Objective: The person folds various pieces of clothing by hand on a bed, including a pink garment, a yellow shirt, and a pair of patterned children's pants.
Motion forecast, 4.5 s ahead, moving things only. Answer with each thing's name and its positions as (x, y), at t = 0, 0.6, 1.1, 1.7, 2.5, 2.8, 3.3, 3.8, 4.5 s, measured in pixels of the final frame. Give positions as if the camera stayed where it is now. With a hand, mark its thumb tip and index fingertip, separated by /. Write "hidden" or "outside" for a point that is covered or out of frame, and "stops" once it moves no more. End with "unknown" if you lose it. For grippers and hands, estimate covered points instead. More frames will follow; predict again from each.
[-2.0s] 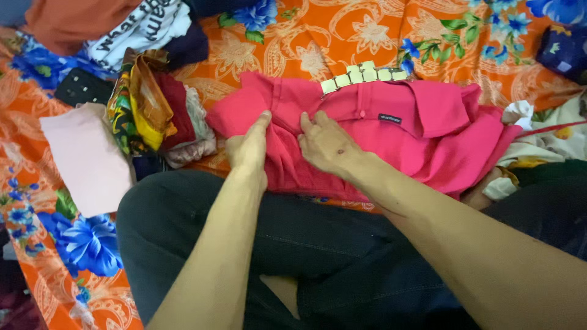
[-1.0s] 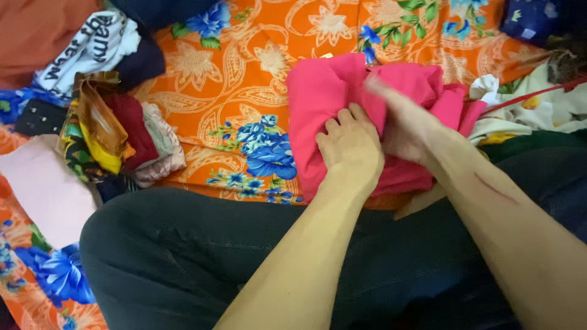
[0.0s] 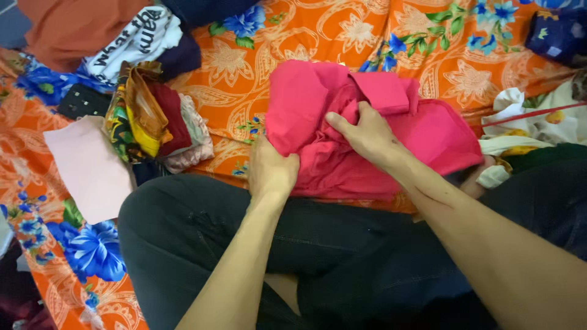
hot pink garment: (362, 133) (362, 134) (352, 128) (327, 119) (329, 123) (330, 126) (328, 132) (335, 134) (326, 112)
left hand: (292, 161)/(272, 143) (347, 160)/(342, 144) (372, 157)/(349, 142) (317, 139)/(319, 127) (306, 125)/(287, 128) (300, 151)/(277, 145) (277, 157)/(269, 134) (267, 174)/(309, 144) (294, 106)/(288, 128)
right hand: (326, 120)/(349, 121) (415, 143)/(431, 142) (396, 130)/(412, 134) (321, 121)/(329, 125) (322, 145)/(323, 138) (325, 145)/(323, 135) (353, 153)/(332, 144) (385, 191)/(328, 160) (346, 100)/(365, 100)

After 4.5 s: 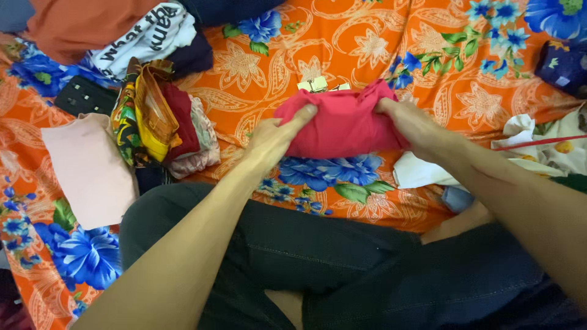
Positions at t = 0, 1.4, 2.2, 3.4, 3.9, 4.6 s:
hot pink garment: (341, 124) (347, 149) (347, 201) (319, 152) (303, 164) outside
left hand: (314, 116)/(302, 137) (297, 109)/(297, 113) (312, 170)/(307, 150) (310, 162)/(277, 161) (310, 162)/(294, 149) outside
right hand: (362, 112)/(378, 113) (348, 140)/(374, 138) (342, 201)/(356, 191) (322, 153)/(327, 152) (352, 143)/(312, 153) outside

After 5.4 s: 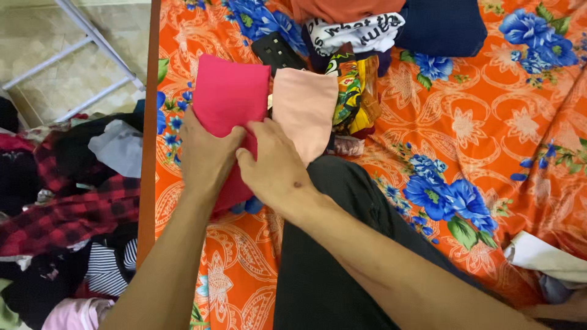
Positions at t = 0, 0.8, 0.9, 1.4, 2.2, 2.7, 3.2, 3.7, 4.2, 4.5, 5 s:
hot pink garment: (229, 124) (235, 137) (236, 138) (239, 121) (250, 139) (250, 129) (240, 126) stops
light pink folded garment: (305, 110) (303, 110) (304, 111) (299, 107) (309, 112) (310, 110) (281, 88) (260, 103) (274, 110) (274, 107) (280, 111)
left hand: (242, 134)/(194, 111) (241, 111)/(199, 118) (250, 115)/(202, 118) (260, 125)/(196, 113) (242, 107)/(201, 101) (278, 127)/(268, 124) (281, 99)/(290, 95) (266, 103)/(215, 89) (290, 121)/(270, 87) (292, 123)/(266, 81) (309, 125)/(284, 81)
right hand: (239, 152)/(247, 128) (284, 157)/(287, 146) (284, 155)/(286, 145) (274, 159)/(278, 139) (314, 134)/(324, 124) (317, 133)/(339, 119) (304, 101)/(314, 95) (308, 123)/(324, 111) (314, 123)/(319, 111) (325, 139)/(331, 128) (327, 137)/(331, 129)

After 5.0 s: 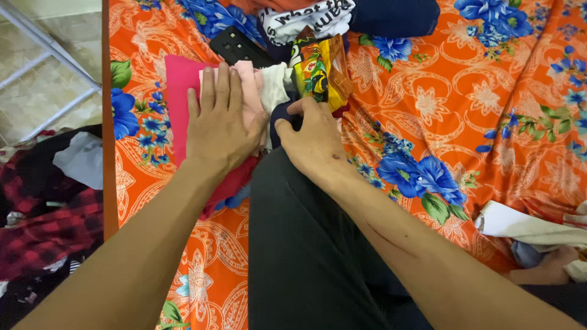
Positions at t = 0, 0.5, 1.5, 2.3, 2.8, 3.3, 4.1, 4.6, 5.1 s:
cream floral garment: (537, 229) (537, 229) (537, 229) (537, 229) (580, 235) outside outside stops
left hand: (266, 115)/(235, 73) (269, 120)/(236, 77) (254, 124)/(239, 90) (505, 199)/(504, 186) (508, 226)/(499, 224) (536, 237)/(498, 233) outside outside (570, 203)/(569, 209)
right hand: (282, 125)/(288, 117) (279, 130)/(286, 132) (306, 144)/(311, 149) (481, 200)/(480, 195) (560, 213)/(549, 211) (521, 221)/(520, 226) outside outside outside

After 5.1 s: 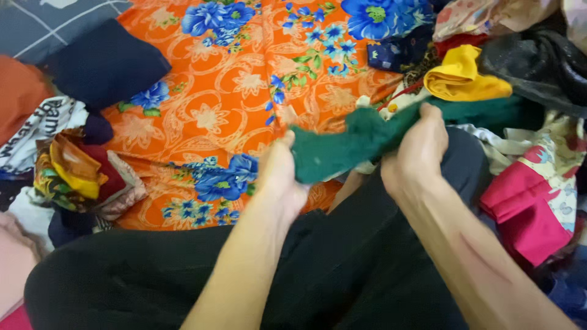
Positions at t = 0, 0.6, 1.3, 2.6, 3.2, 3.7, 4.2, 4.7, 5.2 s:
yellow cartoon-print shirt: (460, 76) (452, 85) (232, 153) (248, 194) (260, 222) (260, 223) (269, 231) (257, 187) (225, 205)
left hand: (290, 139)/(300, 140) (439, 78)/(416, 86) (195, 172)/(210, 171) (211, 155)/(230, 154) (257, 159)/(251, 163) (244, 187)/(255, 192) (244, 186)/(256, 189) (179, 196)/(193, 188) (167, 193)/(194, 181)
right hand: (436, 99)/(417, 106) (431, 118)/(423, 117) (286, 113)/(286, 129) (256, 153)/(258, 162) (243, 190)/(242, 180) (258, 162)/(256, 184) (251, 158)/(258, 182) (309, 149)/(290, 151) (250, 196)/(272, 194)

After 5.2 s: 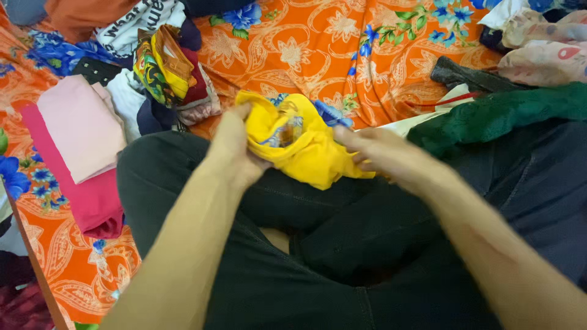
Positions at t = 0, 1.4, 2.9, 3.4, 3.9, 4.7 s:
yellow cartoon-print shirt: (301, 139) (350, 108) (337, 129) outside (339, 85) (335, 100)
left hand: (253, 110)/(277, 107) (335, 153)/(329, 161) (275, 134)/(274, 126) outside (241, 120)/(211, 101) (283, 134)/(281, 120)
right hand: (336, 134)/(346, 144) (357, 122)/(354, 138) (379, 134)/(370, 144) outside (430, 97)/(427, 104) (429, 131)/(417, 137)

